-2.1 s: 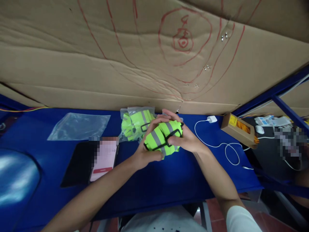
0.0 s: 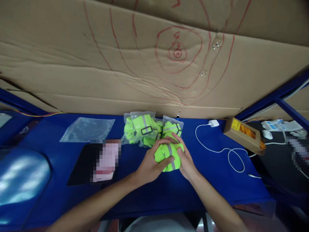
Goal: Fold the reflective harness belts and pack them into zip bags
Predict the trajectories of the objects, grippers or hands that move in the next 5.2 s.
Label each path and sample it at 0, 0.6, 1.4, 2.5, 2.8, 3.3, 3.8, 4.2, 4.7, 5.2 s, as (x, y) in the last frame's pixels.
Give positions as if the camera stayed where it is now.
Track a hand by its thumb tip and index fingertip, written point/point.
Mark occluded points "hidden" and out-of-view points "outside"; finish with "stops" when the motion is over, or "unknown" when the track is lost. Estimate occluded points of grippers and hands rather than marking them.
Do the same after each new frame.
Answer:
neon yellow reflective harness belt: (169, 157) (162, 169) (164, 162) (196, 169) (189, 172) (179, 177) (174, 181) (174, 181) (176, 187) (170, 192)
clear zip bag: (88, 130) (88, 130) (92, 129) (160, 169) (157, 171) (149, 177) (145, 192) (144, 193) (144, 204) (146, 187)
left hand: (175, 157)/(171, 144) (143, 151)/(144, 129) (91, 147)/(93, 133) (180, 194)/(182, 157) (181, 192)/(181, 157) (177, 192)/(179, 160) (172, 197)/(172, 169) (175, 192)/(177, 176) (178, 196)/(172, 183) (174, 201)/(179, 165)
right hand: (177, 148)/(172, 135) (162, 161)/(160, 157) (165, 153)/(162, 150) (198, 162)/(195, 157) (185, 168)/(187, 162) (174, 174)/(175, 167) (171, 191)/(167, 179) (173, 185)/(169, 176) (168, 186)/(173, 178) (167, 196)/(167, 187)

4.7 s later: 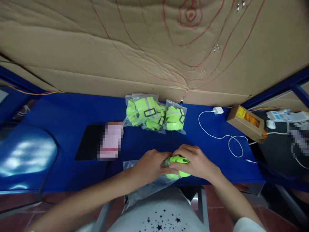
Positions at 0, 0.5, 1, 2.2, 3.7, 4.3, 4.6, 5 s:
neon yellow reflective harness belt: (177, 166) (172, 169) (174, 167) (168, 160) (156, 165) (155, 156) (152, 159) (152, 157)
clear zip bag: (147, 179) (148, 165) (149, 157) (146, 162) (156, 162) (155, 152) (153, 156) (153, 154)
left hand: (179, 173)/(173, 163) (175, 178)/(182, 147) (168, 174)/(179, 146) (178, 177)/(180, 145) (174, 153)/(173, 131) (165, 141)/(166, 135) (166, 147)/(165, 136) (162, 141)/(162, 137)
right hand: (170, 165)/(175, 158) (169, 173)/(170, 165) (176, 163)/(169, 161) (171, 161)/(172, 165) (169, 157)/(163, 156) (167, 146)/(163, 141) (164, 158)/(161, 158) (172, 147)/(172, 145)

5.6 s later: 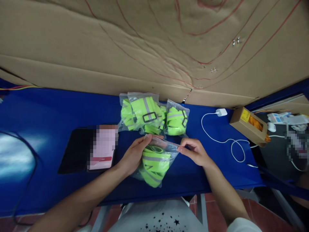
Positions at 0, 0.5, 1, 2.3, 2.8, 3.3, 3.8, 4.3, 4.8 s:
neon yellow reflective harness belt: (155, 165) (156, 167) (158, 172) (152, 188) (152, 183) (153, 179) (152, 179) (154, 176) (154, 168)
clear zip bag: (155, 162) (156, 164) (157, 168) (153, 186) (152, 180) (153, 176) (152, 177) (154, 173) (155, 165)
left hand: (154, 134)/(161, 137) (160, 141)/(164, 139) (166, 152)/(166, 140) (169, 158)/(167, 166) (165, 151)/(164, 159) (161, 147)/(161, 151) (164, 151)/(164, 153) (164, 150)/(164, 152) (154, 139)/(158, 146)
right hand: (177, 149)/(181, 152) (174, 148)/(175, 150) (172, 150)/(175, 152) (168, 157)/(166, 154) (167, 157)/(166, 150) (167, 156)/(168, 156) (167, 156)/(167, 156) (168, 155)/(169, 155) (171, 154)/(172, 156)

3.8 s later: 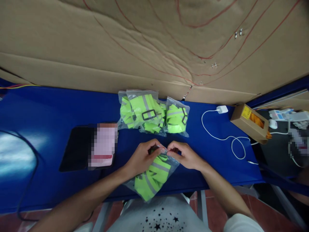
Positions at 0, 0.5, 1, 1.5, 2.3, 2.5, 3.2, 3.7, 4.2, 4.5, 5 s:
neon yellow reflective harness belt: (152, 177) (154, 173) (154, 165) (162, 148) (211, 119) (206, 121) (178, 118) (175, 118) stops
clear zip bag: (152, 174) (154, 170) (155, 161) (164, 146) (211, 116) (205, 119) (178, 116) (175, 116) stops
zip bag packed with a neon belt: (126, 111) (126, 111) (126, 111) (126, 111) (126, 111) (126, 111) (126, 111) (128, 109) (92, 125) (168, 180) (175, 159)
left hand: (164, 148)/(164, 151) (164, 147)/(165, 150) (154, 136)/(158, 144) (163, 145)/(159, 130) (146, 125)/(142, 106) (147, 126)/(143, 108) (135, 128)/(128, 108) (127, 109)/(119, 96) (90, 136)/(76, 113) (151, 178)/(157, 164) (143, 172)/(144, 166)
right hand: (167, 154)/(167, 154) (168, 152)/(169, 153) (171, 151)/(172, 153) (184, 146)/(179, 128) (222, 120)/(215, 116) (217, 122)/(213, 117) (194, 124)/(192, 114) (190, 127)/(189, 121) (197, 140)/(198, 128) (191, 166)/(186, 162) (174, 179)/(168, 176)

